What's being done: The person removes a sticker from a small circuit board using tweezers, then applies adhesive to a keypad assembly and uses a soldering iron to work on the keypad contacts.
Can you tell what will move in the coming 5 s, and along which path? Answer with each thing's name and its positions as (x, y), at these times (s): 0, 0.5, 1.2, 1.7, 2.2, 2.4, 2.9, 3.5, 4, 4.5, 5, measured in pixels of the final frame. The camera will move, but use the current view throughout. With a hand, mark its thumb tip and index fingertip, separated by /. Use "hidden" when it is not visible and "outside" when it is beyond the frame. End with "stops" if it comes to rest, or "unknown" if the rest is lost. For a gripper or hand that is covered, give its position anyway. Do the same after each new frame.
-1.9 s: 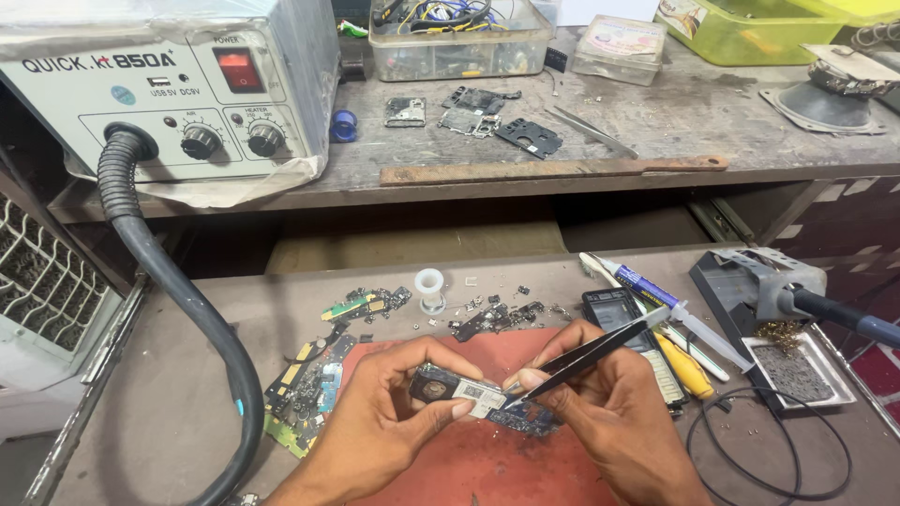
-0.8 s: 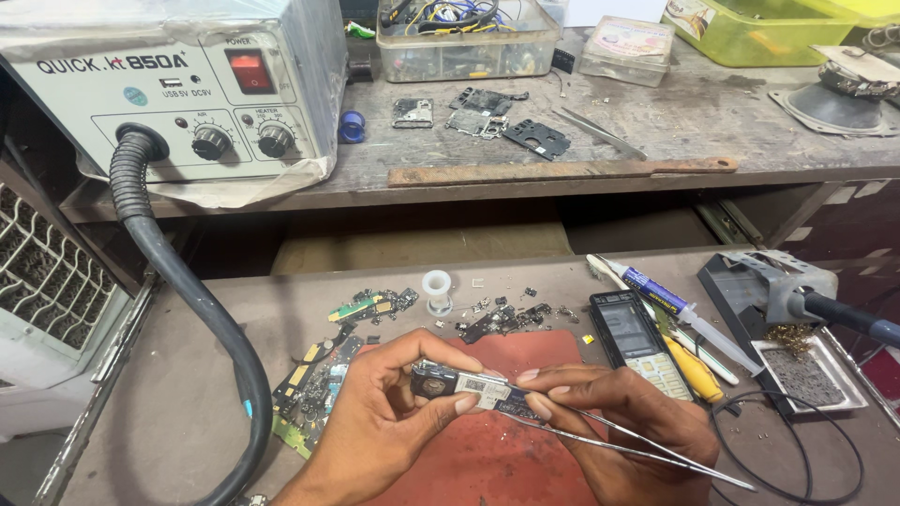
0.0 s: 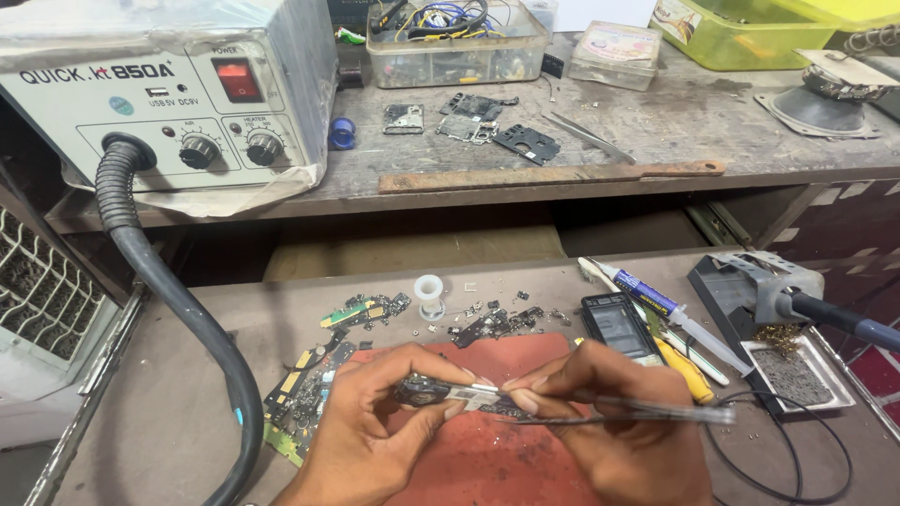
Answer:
blue phone circuit board with screen and keypad: (471, 398) (474, 403) (481, 408) (489, 424) (492, 411) (495, 412) (500, 423) (502, 418) (491, 396) stops
small shield plate with white QR sticker: (472, 396) (471, 400) (471, 405) (481, 419) (480, 404) (481, 402) (485, 411) (483, 405) (476, 389) stops
black tweezers with silver tips: (619, 410) (589, 365) (575, 351) (575, 368) (578, 353) (575, 347) (572, 348) (567, 340) (581, 334) stops
left hand: (449, 409)/(462, 386) (444, 410)/(463, 390) (447, 413)/(461, 387) (456, 430)/(473, 412) (462, 413)/(481, 391) (472, 410)/(484, 380) (476, 416)/(492, 391) (481, 455)/(500, 377) (483, 434)/(501, 364) stops
right hand: (527, 406)/(538, 402) (521, 394)/(546, 391) (520, 389)/(540, 384) (529, 415)/(540, 401) (527, 384)/(536, 381) (532, 381)/(535, 369) (544, 378)/(536, 372) (535, 369)/(526, 358) (541, 368)/(537, 366) (544, 370)/(534, 367) (541, 359)/(537, 359)

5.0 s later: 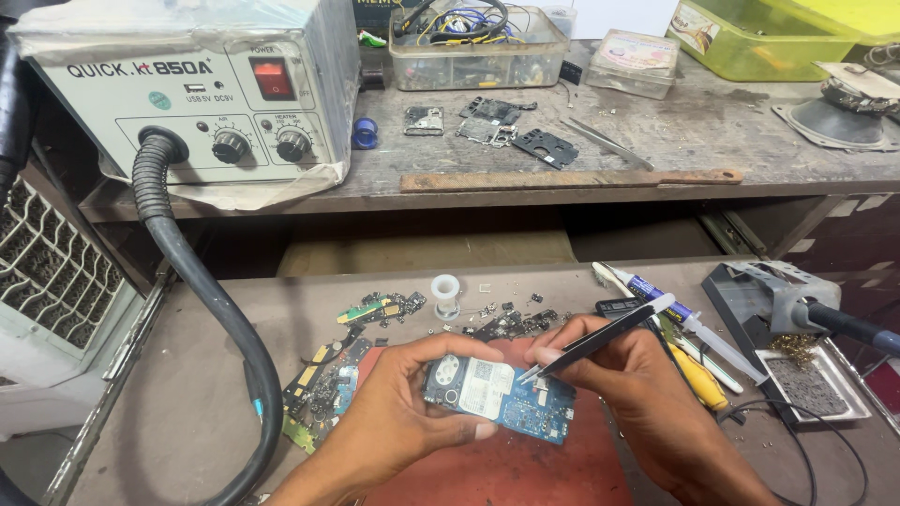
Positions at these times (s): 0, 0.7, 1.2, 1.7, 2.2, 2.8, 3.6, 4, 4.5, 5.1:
blue phone circuit board with screen and keypad: (501, 396) (482, 376) (485, 371) (490, 373) (489, 367) (487, 356) (495, 356) (490, 352) stops
small shield plate with white QR sticker: (487, 388) (475, 373) (485, 370) (488, 373) (483, 378) (481, 386) (490, 389) (494, 383) (485, 390) (483, 394)
black tweezers with silver tips: (596, 337) (590, 352) (558, 358) (550, 357) (537, 362) (543, 393) (562, 402) (575, 399) (569, 450) (564, 454)
left hand: (495, 437)/(508, 362) (476, 402)/(487, 349) (470, 399)/(497, 346) (469, 405)/(497, 346) (466, 404)/(489, 348) (465, 400)/(485, 336) (462, 406)/(492, 324) (468, 403)/(486, 331) (464, 405)/(483, 354) (462, 400)/(471, 395)
right hand: (552, 361)/(549, 361) (538, 373)/(525, 356) (539, 382)/(522, 346) (536, 386)/(523, 349) (517, 385)/(516, 361) (521, 406)/(520, 384) (522, 411)/(529, 391) (535, 403)/(536, 392) (523, 427)/(522, 412) (515, 422)/(523, 412)

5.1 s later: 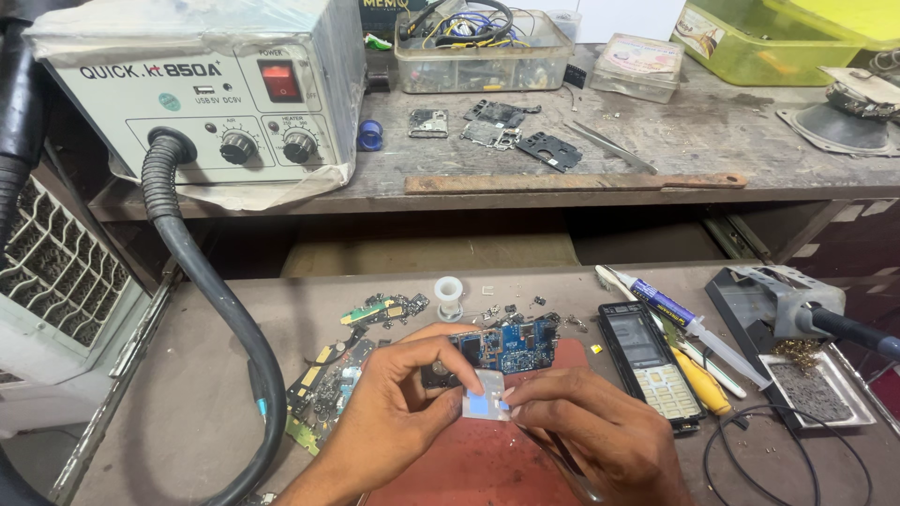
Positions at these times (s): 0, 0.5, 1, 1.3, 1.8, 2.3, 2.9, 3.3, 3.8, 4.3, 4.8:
small shield plate with white QR sticker: (485, 395) (525, 369) (535, 364) (525, 379) (512, 403) (503, 421) (500, 428) (505, 424) (499, 432) (498, 420) (466, 423)
black tweezers with silver tips: (565, 457) (611, 390) (618, 360) (604, 369) (583, 390) (575, 402) (572, 407) (577, 401) (568, 409) (565, 404) (531, 408)
left hand: (464, 401)/(473, 397) (467, 398)/(464, 310) (469, 391)/(467, 325) (462, 381)/(460, 293) (464, 371)/(462, 286) (466, 366)/(460, 289) (461, 361)/(461, 303) (436, 348)/(461, 292) (426, 349)/(453, 286) (427, 345)/(453, 283) (428, 341)/(455, 287)
right hand: (517, 424)/(525, 414) (560, 385)/(565, 355) (575, 369)/(575, 350) (567, 383)/(566, 362) (553, 407)/(547, 382) (545, 420)/(540, 400) (540, 426)/(535, 406) (549, 422)/(544, 399) (546, 432)/(536, 407) (544, 424)/(542, 406) (510, 420)/(506, 402)

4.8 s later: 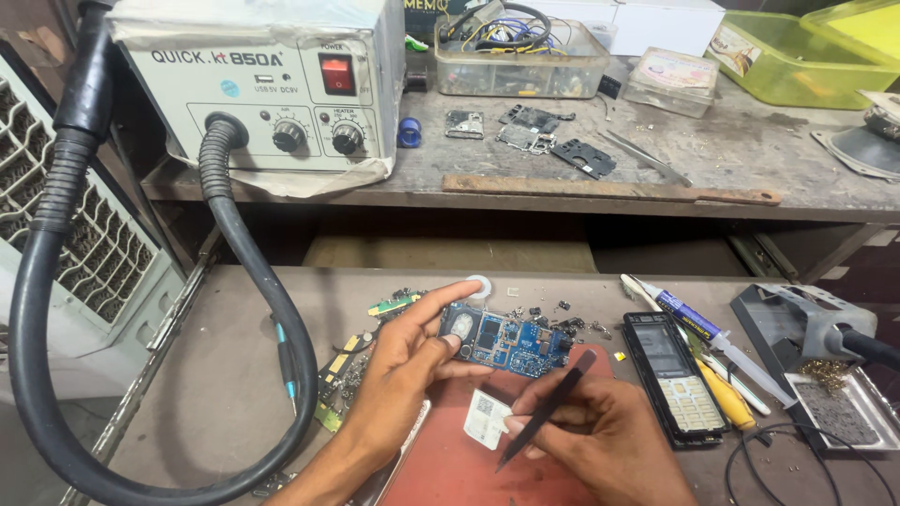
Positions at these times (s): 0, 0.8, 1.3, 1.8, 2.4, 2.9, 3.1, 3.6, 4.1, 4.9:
blue phone circuit board with screen and keypad: (506, 343) (507, 338) (511, 349) (537, 392) (530, 407) (507, 411) (508, 410) (508, 416) (513, 415) (529, 406)
small shield plate with white QR sticker: (488, 419) (462, 397) (459, 385) stops
black tweezers with silver tips: (546, 412) (527, 401) (635, 358) (642, 355) (604, 379) (583, 398) (584, 401) (577, 406) (582, 397) (597, 383)
left hand: (450, 337)/(479, 286) (435, 327)/(478, 281) (487, 376)/(485, 303) (498, 394)/(508, 315) (496, 382)/(503, 309) (502, 385)/(503, 331) (511, 379)/(511, 321) (507, 386)/(501, 330) (512, 385)/(505, 325) (514, 396)/(521, 318)
right hand: (524, 422)/(520, 404) (499, 414)/(494, 400) (615, 382)/(601, 332) (596, 348)/(579, 353) (552, 388)/(531, 372) (528, 410)/(531, 426) (527, 412)/(530, 424) (530, 403)/(516, 411) (535, 399)/(522, 421) (552, 386)/(528, 397)

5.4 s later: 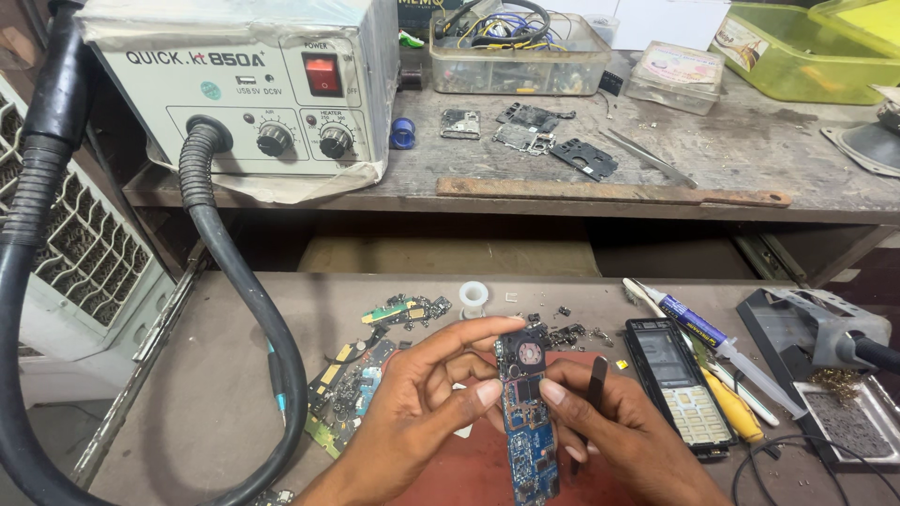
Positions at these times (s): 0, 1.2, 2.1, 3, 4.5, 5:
blue phone circuit board with screen and keypad: (529, 416) (522, 405) (520, 428) (530, 437) (540, 402) (528, 426)
black tweezers with silver tips: (595, 388) (597, 382) (609, 425) (651, 456) (684, 495) (708, 475)
left hand: (497, 390)/(522, 330) (510, 418)/(507, 315) (510, 448)/(523, 349) (519, 444)/(510, 353) (490, 357)/(502, 344) (509, 359)/(508, 351)
right hand: (549, 391)/(523, 380) (547, 385)/(529, 390) (572, 416)/(568, 418) (597, 453)/(590, 430) (606, 476)/(601, 429) (659, 455)/(637, 411)

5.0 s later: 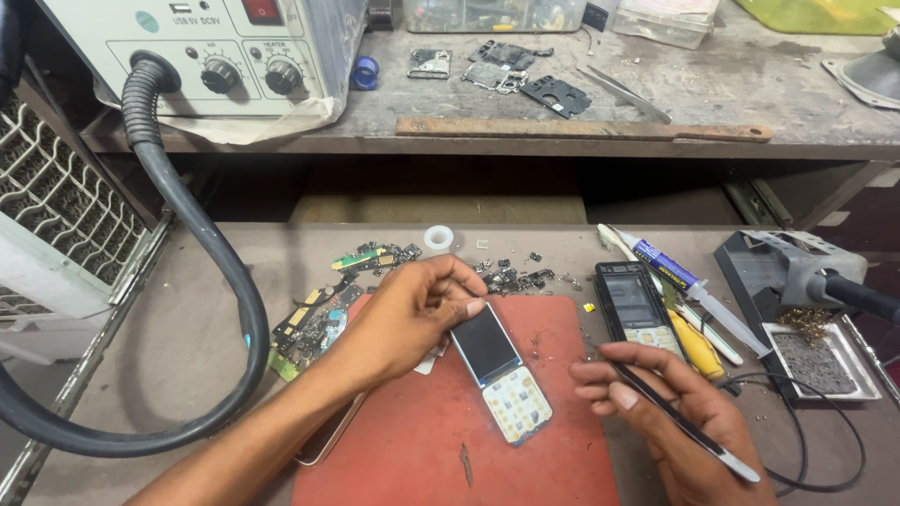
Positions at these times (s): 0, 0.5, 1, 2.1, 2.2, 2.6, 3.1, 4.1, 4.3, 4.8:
black tweezers with silver tips: (678, 417) (686, 431) (676, 412) (647, 410) (649, 412) (655, 436) (650, 424) (532, 427) (498, 428) (438, 421)
left hand: (482, 307)/(483, 300) (494, 332)/(495, 297) (519, 457)/(495, 308) (490, 443)/(515, 382) (495, 440)/(515, 382) (497, 446)/(513, 381) (491, 432)/(507, 355) (481, 419)/(503, 369) (451, 414)/(468, 374) (393, 440)/(431, 393)
right hand: (631, 399)/(614, 359) (647, 389)/(608, 379) (638, 380)/(624, 371) (609, 421)/(623, 394) (608, 421)/(625, 399) (611, 441)/(619, 427) (609, 428)/(619, 409) (506, 419)/(521, 388) (478, 421)/(493, 391) (545, 415)/(549, 388)

